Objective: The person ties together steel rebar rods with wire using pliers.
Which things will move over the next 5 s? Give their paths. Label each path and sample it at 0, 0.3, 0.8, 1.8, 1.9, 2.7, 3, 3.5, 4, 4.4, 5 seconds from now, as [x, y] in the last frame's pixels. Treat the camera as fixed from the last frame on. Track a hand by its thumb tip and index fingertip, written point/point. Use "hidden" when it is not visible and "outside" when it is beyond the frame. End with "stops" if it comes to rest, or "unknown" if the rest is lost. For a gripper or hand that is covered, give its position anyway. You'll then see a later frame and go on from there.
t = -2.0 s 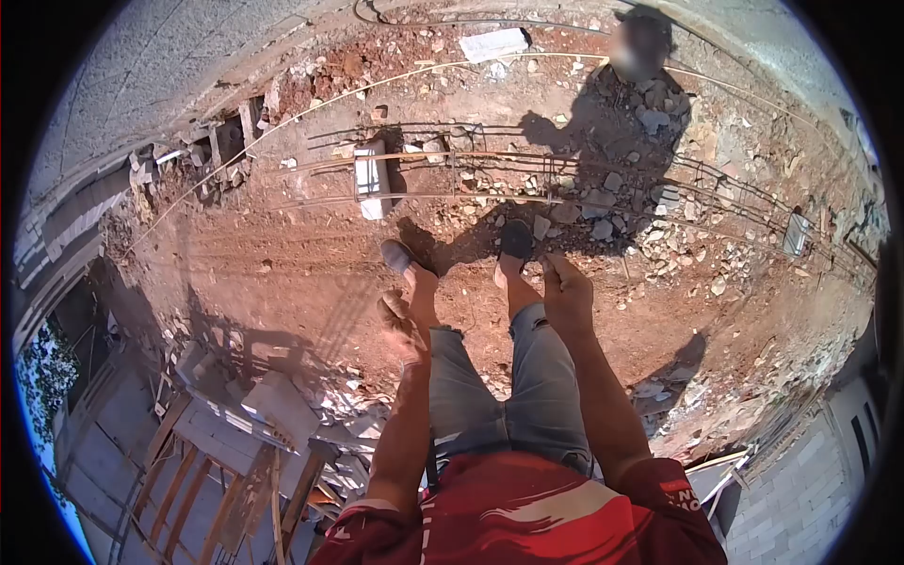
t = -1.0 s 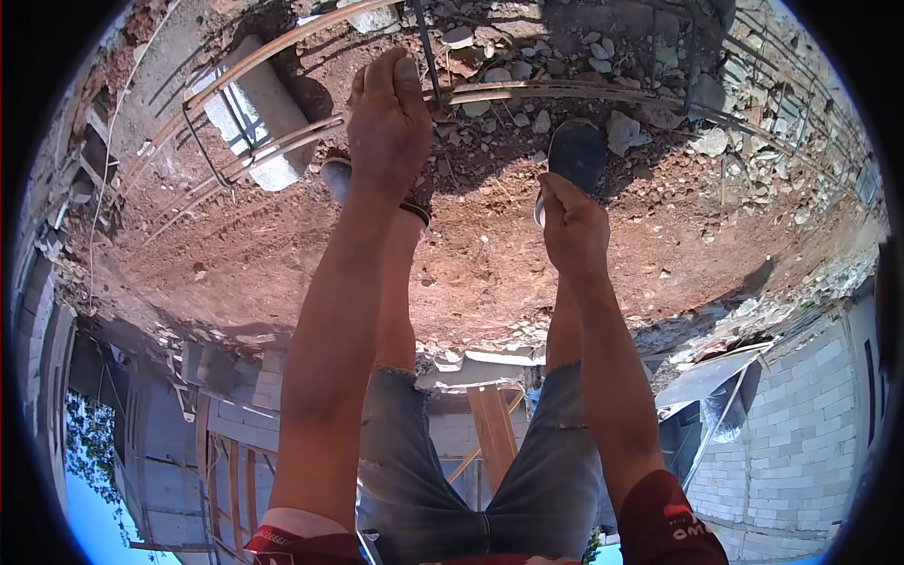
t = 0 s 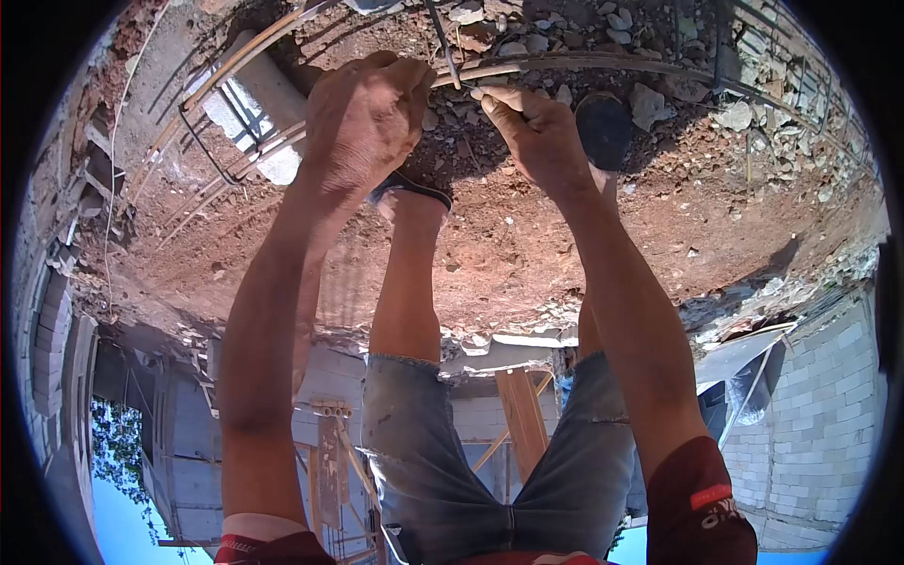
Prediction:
thin tie wire: [460, 88] [464, 104] [466, 110] [468, 123] [470, 124] [463, 94] [464, 103] [463, 82] [456, 92] [450, 266] hidden
left hand: [419, 88]/[427, 77] [442, 109]/[447, 110] [447, 88]/[445, 92] [469, 106]/[457, 98] [467, 108]/[457, 101] [446, 104]/[449, 101] [458, 105]/[443, 82] [462, 104]/[441, 71] [461, 104]/[457, 81] [457, 103]/[464, 104] [533, 120]/[511, 110]
right hand: [489, 106]/[478, 93] [479, 122]/[469, 113] [480, 151]/[471, 138] [475, 157]/[467, 137] [466, 170]/[461, 145] [491, 100]/[485, 89] [473, 67]/[475, 35] [480, 70]/[473, 62] [460, 86]/[467, 73] [463, 105]/[450, 106] [485, 132]/[490, 112]

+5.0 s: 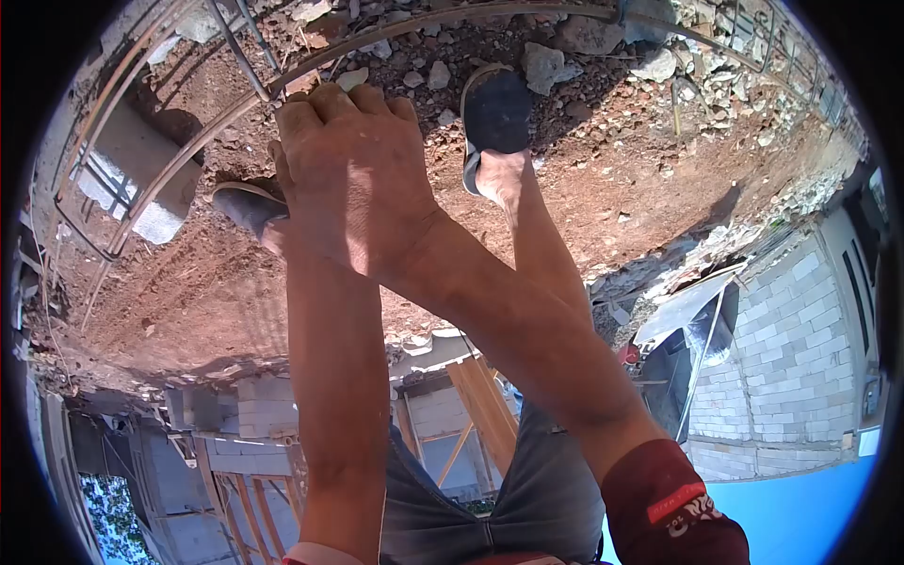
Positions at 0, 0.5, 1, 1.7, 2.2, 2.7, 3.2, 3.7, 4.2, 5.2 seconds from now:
steel pliers (end-cutting pincers): [674, 110] [678, 98] [696, 134] [311, 157] [328, 163] [320, 164] [328, 138] [374, 164] [353, 139] [350, 153]
thin tie wire: hidden hidden [392, 281] [435, 281] [418, 275] [413, 276] [449, 292] [389, 247] hidden hidden
left hand: [379, 113]/[355, 106] [260, 129]/[265, 128] [267, 152]/[306, 127] [332, 110]/[334, 121] [342, 116]/[342, 123] [337, 116]/[335, 124] [345, 101]/[353, 118] [329, 99]/[353, 124] [303, 90]/[353, 113] [376, 121]/[383, 150]
right hand: [307, 148]/[311, 122] [664, 118]/[679, 113] [682, 162]/[678, 156] [366, 169]/[366, 175] [371, 209]/[369, 181] [364, 210]/[350, 201] [376, 198]/[389, 187] [396, 205]/[409, 190] [415, 183]/[433, 162] [394, 212]/[413, 200]

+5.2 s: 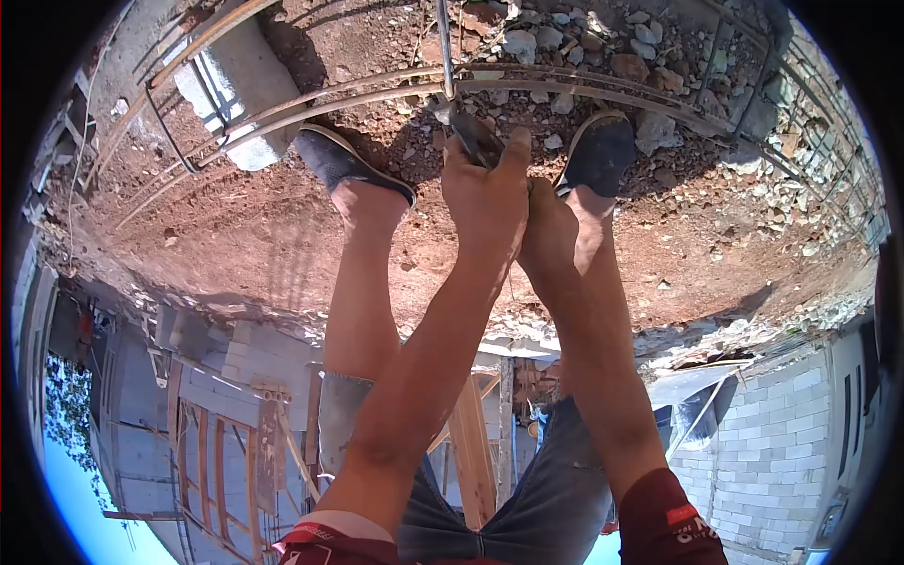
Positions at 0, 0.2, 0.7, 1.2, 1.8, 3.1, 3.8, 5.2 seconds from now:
steel pliers (end-cutting pincers): [479, 141] [483, 165] [477, 174] [490, 167] [439, 213] [429, 108] stops
left hand: [526, 125]/[520, 153] [523, 130]/[507, 165] [511, 164]/[513, 180] [505, 130]/[521, 166] [406, 146]/[456, 164] [347, 57]/[323, 48] outside outside
right hand: [487, 212]/[506, 207] [493, 222]/[511, 213] [480, 242]/[505, 225] [492, 236]/[524, 221] [484, 254]/[484, 247] [643, 121]/[633, 103] outside unknown

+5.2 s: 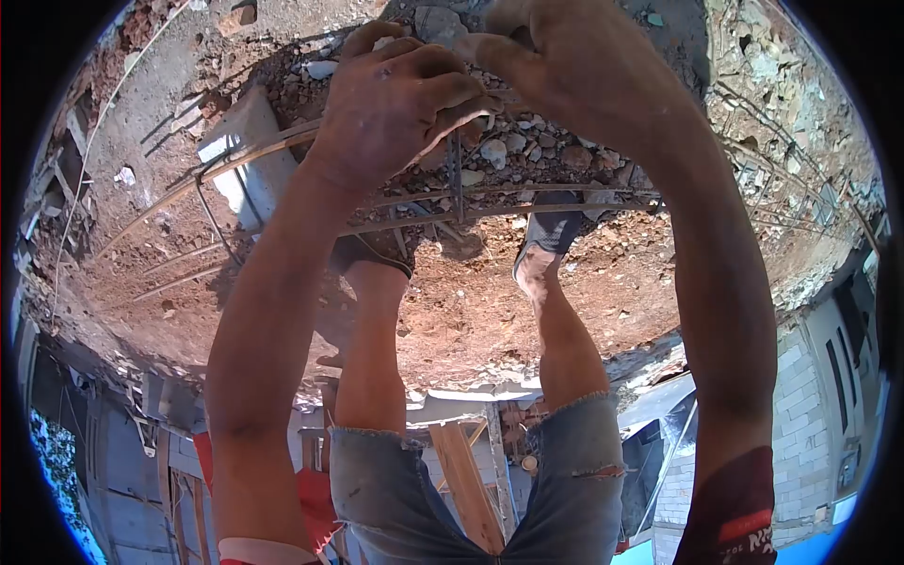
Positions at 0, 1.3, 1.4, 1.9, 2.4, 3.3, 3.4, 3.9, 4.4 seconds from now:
thin tie wire: [487, 96] [464, 85] [466, 88] [468, 92] [446, 105] [453, 100] [445, 99] [440, 106] hidden
left hand: [468, 108]/[467, 90] [447, 100]/[444, 78] [451, 97]/[446, 80] [446, 94]/[447, 89] [440, 146]/[427, 124] [420, 92]/[423, 74] [418, 94]/[429, 78] [433, 175]/[438, 125] [468, 134]/[477, 118]
right hand: [478, 69]/[499, 66] [481, 76]/[476, 58] [485, 90]/[476, 73] [486, 81]/[493, 72] [453, 84]/[463, 88] [481, 93]/[471, 83] [465, 100]/[463, 89] [452, 102]/[453, 100] [519, 228]/[523, 224]

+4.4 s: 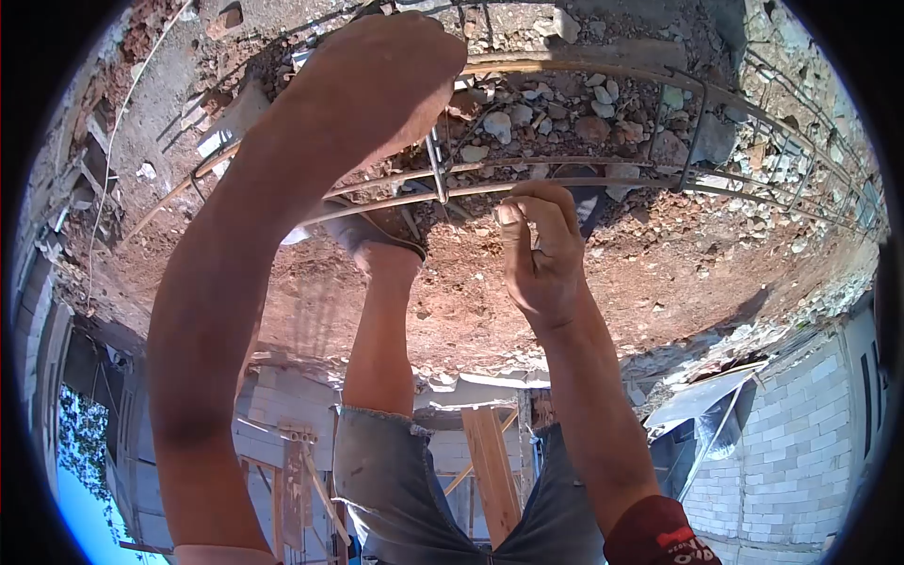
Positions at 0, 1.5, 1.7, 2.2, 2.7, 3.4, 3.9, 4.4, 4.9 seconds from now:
steel pliers (end-cutting pincers): [444, 205] [502, 178] [458, 91] [409, 44] [359, 49] [446, 49] [544, 86] outside [418, 21]
left hand: [426, 104]/[439, 85] [452, 121]/[486, 134] [407, 35]/[454, 53] [381, 25]/[418, 27] [400, 20]/[409, 22] [398, 40]/[456, 21] [442, 27]/[490, 44] [384, 30]/outside [376, 41]/[441, 37]
right hand: [505, 206]/[508, 201] [571, 266]/[581, 158] [611, 154]/[544, 12] outside [261, 16]/outside [595, 32]/[613, 17] [639, 153]/[640, 112] unknown

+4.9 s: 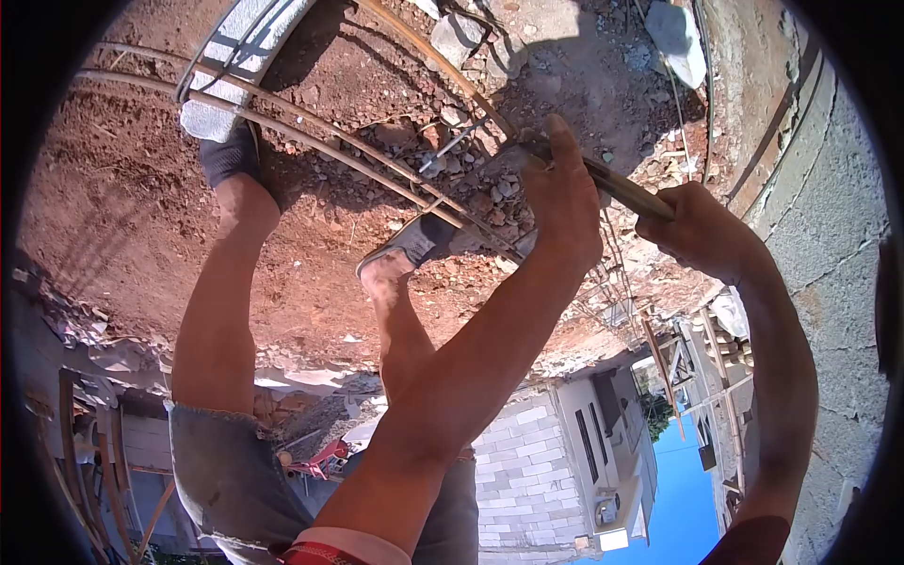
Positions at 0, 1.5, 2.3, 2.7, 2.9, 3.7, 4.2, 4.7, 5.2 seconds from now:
steel pliers (end-cutting pincers): [596, 174] [601, 202] [618, 158] [617, 167] [610, 205] [557, 284] [486, 352] [508, 317] [508, 317]
left hand: [551, 124]/[555, 149] [551, 117]/[570, 149] [550, 107]/[588, 133] [544, 107]/[582, 143] [530, 120]/[575, 146] [573, 245]/[575, 265] [455, 284]/[452, 276] [483, 351]/[486, 345] [479, 343]/[490, 337]
right hand: [639, 229]/[656, 247] [614, 245]/[628, 254] [662, 204]/[679, 195] [661, 216]/[671, 209] [635, 249]/[654, 232] [510, 313]/[542, 297] [469, 358]/[462, 349] [476, 357]/[490, 344] [499, 340]/[489, 342]

